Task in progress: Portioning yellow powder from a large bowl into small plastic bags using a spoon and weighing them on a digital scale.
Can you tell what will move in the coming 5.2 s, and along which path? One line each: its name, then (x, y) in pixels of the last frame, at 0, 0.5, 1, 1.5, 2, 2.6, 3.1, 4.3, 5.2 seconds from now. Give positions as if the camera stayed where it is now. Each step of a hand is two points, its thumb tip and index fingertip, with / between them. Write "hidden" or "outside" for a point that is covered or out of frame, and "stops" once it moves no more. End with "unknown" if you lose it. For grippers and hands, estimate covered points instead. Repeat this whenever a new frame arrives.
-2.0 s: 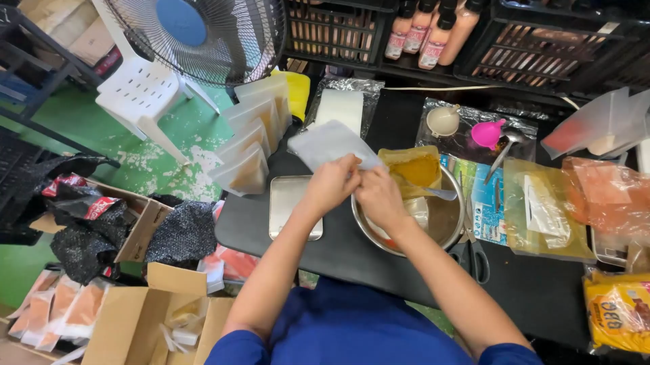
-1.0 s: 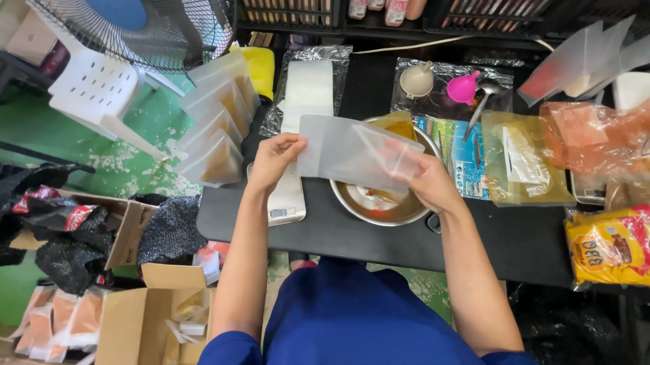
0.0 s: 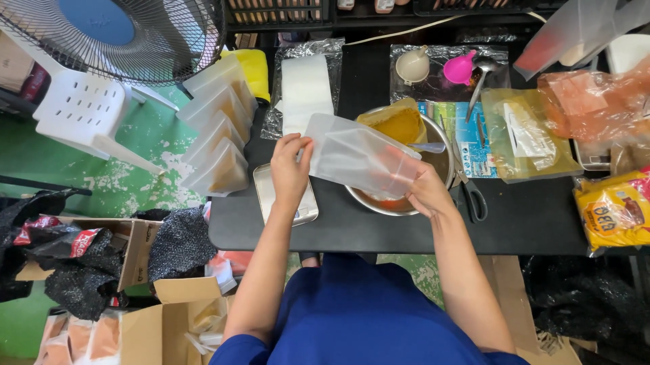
translucent plastic pouch: (362, 157) (348, 175) (319, 189) (350, 187) (339, 197) (336, 200) (324, 200) (346, 193) (335, 195)
clear plastic funnel: (413, 178) (413, 178) (404, 175) (436, 162) (365, 162) (347, 155) (330, 155) (358, 157) (345, 163)
metal spoon: (422, 147) (422, 147) (422, 147) (422, 147) (419, 148) (416, 147) (402, 145) (400, 147) (383, 162)
left hand: (310, 144)/(309, 142) (318, 158)/(274, 130) (357, 195)/(358, 171) (367, 215)/(354, 154) (365, 210)/(341, 150) (362, 210)/(334, 150) (350, 203)/(321, 150) (374, 198)/(342, 147) (364, 196)/(329, 153)
right hand: (389, 175)/(389, 148) (377, 186)/(378, 163) (402, 185)/(425, 166) (423, 191)/(422, 190) (436, 152)/(462, 140) (426, 152)/(415, 146) (434, 142)/(427, 141) (448, 119)/(435, 121) (416, 156)/(404, 157)

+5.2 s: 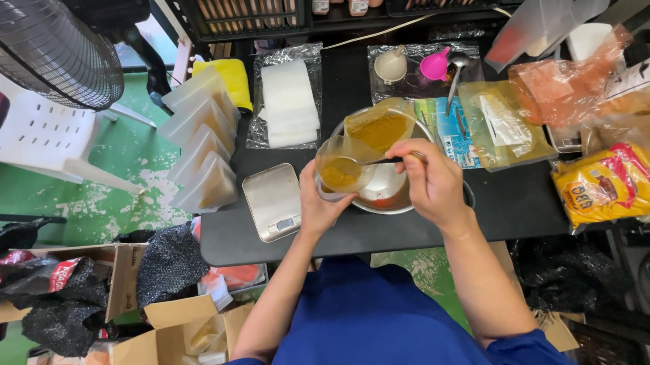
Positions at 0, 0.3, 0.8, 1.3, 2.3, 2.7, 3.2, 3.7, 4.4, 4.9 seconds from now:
translucent plastic pouch: (329, 198) (327, 196) (323, 196) (321, 194) (330, 191) (329, 192) (327, 193) (324, 190) (298, 195) (318, 186)
clear plastic funnel: (342, 165) (339, 161) (330, 162) (328, 160) (343, 159) (341, 159) (338, 160) (335, 157) (300, 168) (330, 156)
metal spoon: (378, 161) (377, 166) (389, 130) (405, 130) (393, 150) (386, 161) (383, 171) (381, 165) (382, 138) (421, 128)
left hand: (357, 196)/(319, 156) (353, 191)/(314, 155) (346, 192)/(308, 157) (343, 191)/(306, 157) (357, 184)/(319, 150) (355, 186)/(317, 154) (350, 184)/(313, 152) (346, 179)/(309, 149) (324, 188)/(277, 159) (338, 189)/(304, 153)
right hand: (409, 152)/(397, 154) (414, 171)/(398, 170) (395, 130)/(393, 129) (460, 120)/(452, 117) (455, 145)/(441, 144) (452, 156)/(436, 155) (420, 187)/(408, 183) (445, 185)/(425, 176) (411, 123)/(402, 123) (482, 121)/(475, 118)

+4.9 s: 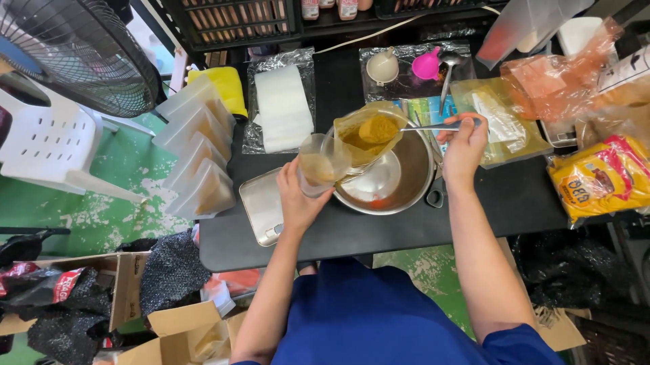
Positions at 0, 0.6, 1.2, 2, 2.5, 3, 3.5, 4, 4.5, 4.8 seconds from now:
translucent plastic pouch: (312, 189) (327, 189) (320, 196) (319, 193) (320, 192) (312, 191) (301, 193) (309, 188) (323, 186) (319, 190)
clear plastic funnel: (323, 159) (338, 154) (331, 162) (331, 160) (332, 160) (316, 157) (305, 162) (319, 158) (335, 153) (329, 157)
metal spoon: (412, 128) (378, 154) (373, 159) (361, 175) (356, 173) (404, 119) (371, 138) (403, 129) (374, 145) (371, 153)
left hand: (332, 191)/(297, 157) (351, 188)/(313, 150) (344, 188)/(304, 157) (344, 185)/(306, 154) (344, 185)/(307, 152) (335, 183)/(295, 153) (324, 187)/(284, 156) (331, 187)/(294, 154) (343, 183)/(309, 147) (341, 183)/(304, 148)
right hand: (472, 119)/(465, 116) (430, 139)/(418, 138) (431, 153)/(421, 152) (396, 181)/(386, 181) (383, 187)/(370, 183) (462, 135)/(454, 129) (388, 123)/(384, 124) (461, 118)/(454, 114) (431, 132)/(420, 131) (431, 144)/(420, 144)

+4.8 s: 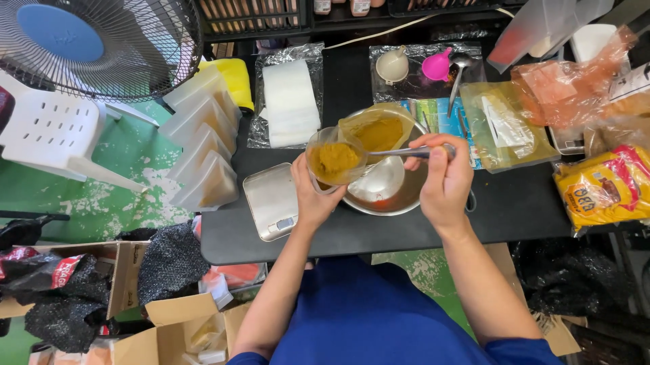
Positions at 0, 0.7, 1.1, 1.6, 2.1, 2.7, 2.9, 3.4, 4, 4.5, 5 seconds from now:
translucent plastic pouch: (324, 189) (322, 192) (309, 192) (305, 194) (313, 187) (318, 186) (309, 191) (287, 194) (273, 203) stops
clear plastic funnel: (335, 155) (333, 159) (316, 158) (309, 162) (322, 155) (327, 153) (317, 159) (288, 162) (267, 174) (259, 167) (255, 164)
metal spoon: (380, 153) (373, 167) (410, 127) (375, 139) (412, 130) (364, 151) (355, 148) (317, 167) (286, 189) (281, 183) (286, 169)
left hand: (346, 181)/(310, 145) (345, 183)/(308, 148) (331, 182)/(291, 151) (326, 187)/(286, 155) (333, 183)/(297, 149) (340, 182)/(302, 146) (330, 182)/(290, 151) (304, 182)/(260, 158) (291, 195)/(227, 158) (281, 193)/(210, 143) (279, 191)/(206, 139)
right hand: (441, 147)/(429, 146) (420, 178)/(408, 176) (468, 138)/(456, 133) (395, 126)/(389, 126) (472, 122)/(465, 117) (410, 136)/(400, 139) (416, 139)/(404, 138) (358, 171)/(350, 170) (312, 199)/(304, 198) (309, 187)/(301, 186) (330, 173)/(317, 171)

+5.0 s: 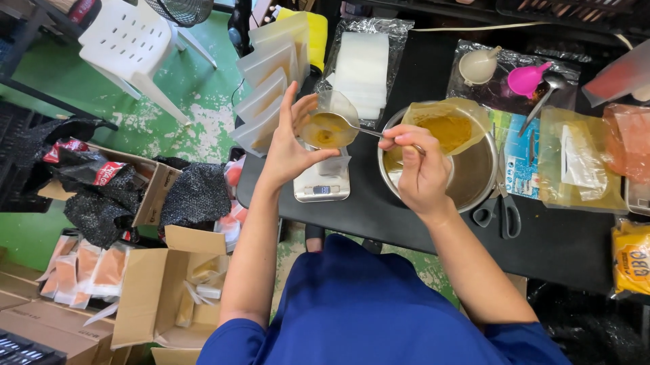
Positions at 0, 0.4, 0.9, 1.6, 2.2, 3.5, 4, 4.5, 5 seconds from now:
metal spoon: (368, 131) (360, 145) (451, 122) (466, 137) (492, 135) (376, 127) (380, 120) (370, 130) (372, 122)
left hand: (340, 154)/(290, 81) (339, 159)/(290, 86) (338, 153)/(290, 91) (340, 155)/(293, 94) (344, 155)/(300, 91) (343, 161)/(297, 92) (341, 159)/(294, 91) (343, 160)/(296, 92) (338, 158)/(289, 91)
right hand: (412, 147)/(397, 142) (392, 163)/(380, 156) (532, 166)/(528, 153) (520, 125)/(510, 123) (559, 148)/(548, 146) (432, 118)/(419, 114) (443, 117)/(434, 111) (419, 121)/(409, 119) (436, 122)/(427, 117)

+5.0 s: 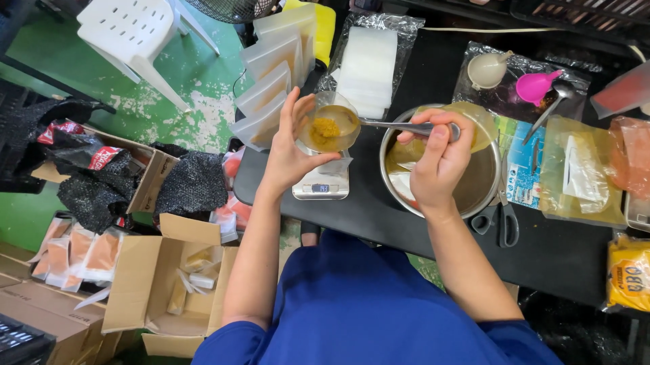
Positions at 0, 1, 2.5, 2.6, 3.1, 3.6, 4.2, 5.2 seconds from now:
translucent plastic pouch: (330, 165) (330, 165) (330, 165) (330, 165) (330, 165) (330, 165) (327, 150) (312, 167)
clear plastic funnel: (329, 124) (330, 124) (329, 123) (330, 124) (330, 127) (411, 174) (435, 186) (435, 186)
metal spoon: (378, 124) (382, 125) (377, 131) (384, 125) (391, 121) (509, 151) (466, 164) (466, 164)
left hand: (340, 157)/(293, 86) (342, 159)/(294, 87) (341, 158)/(293, 86) (342, 160)/(294, 88) (342, 160)/(295, 89) (413, 212)/(402, 136) (318, 150)/(299, 131) (310, 160)/(313, 156)
right hand: (445, 129)/(436, 122) (456, 124)/(448, 118) (448, 132)/(437, 127) (455, 129)/(446, 123) (472, 126)/(465, 120) (580, 167)/(573, 167) (367, 159)/(376, 143) (308, 158)/(313, 156)

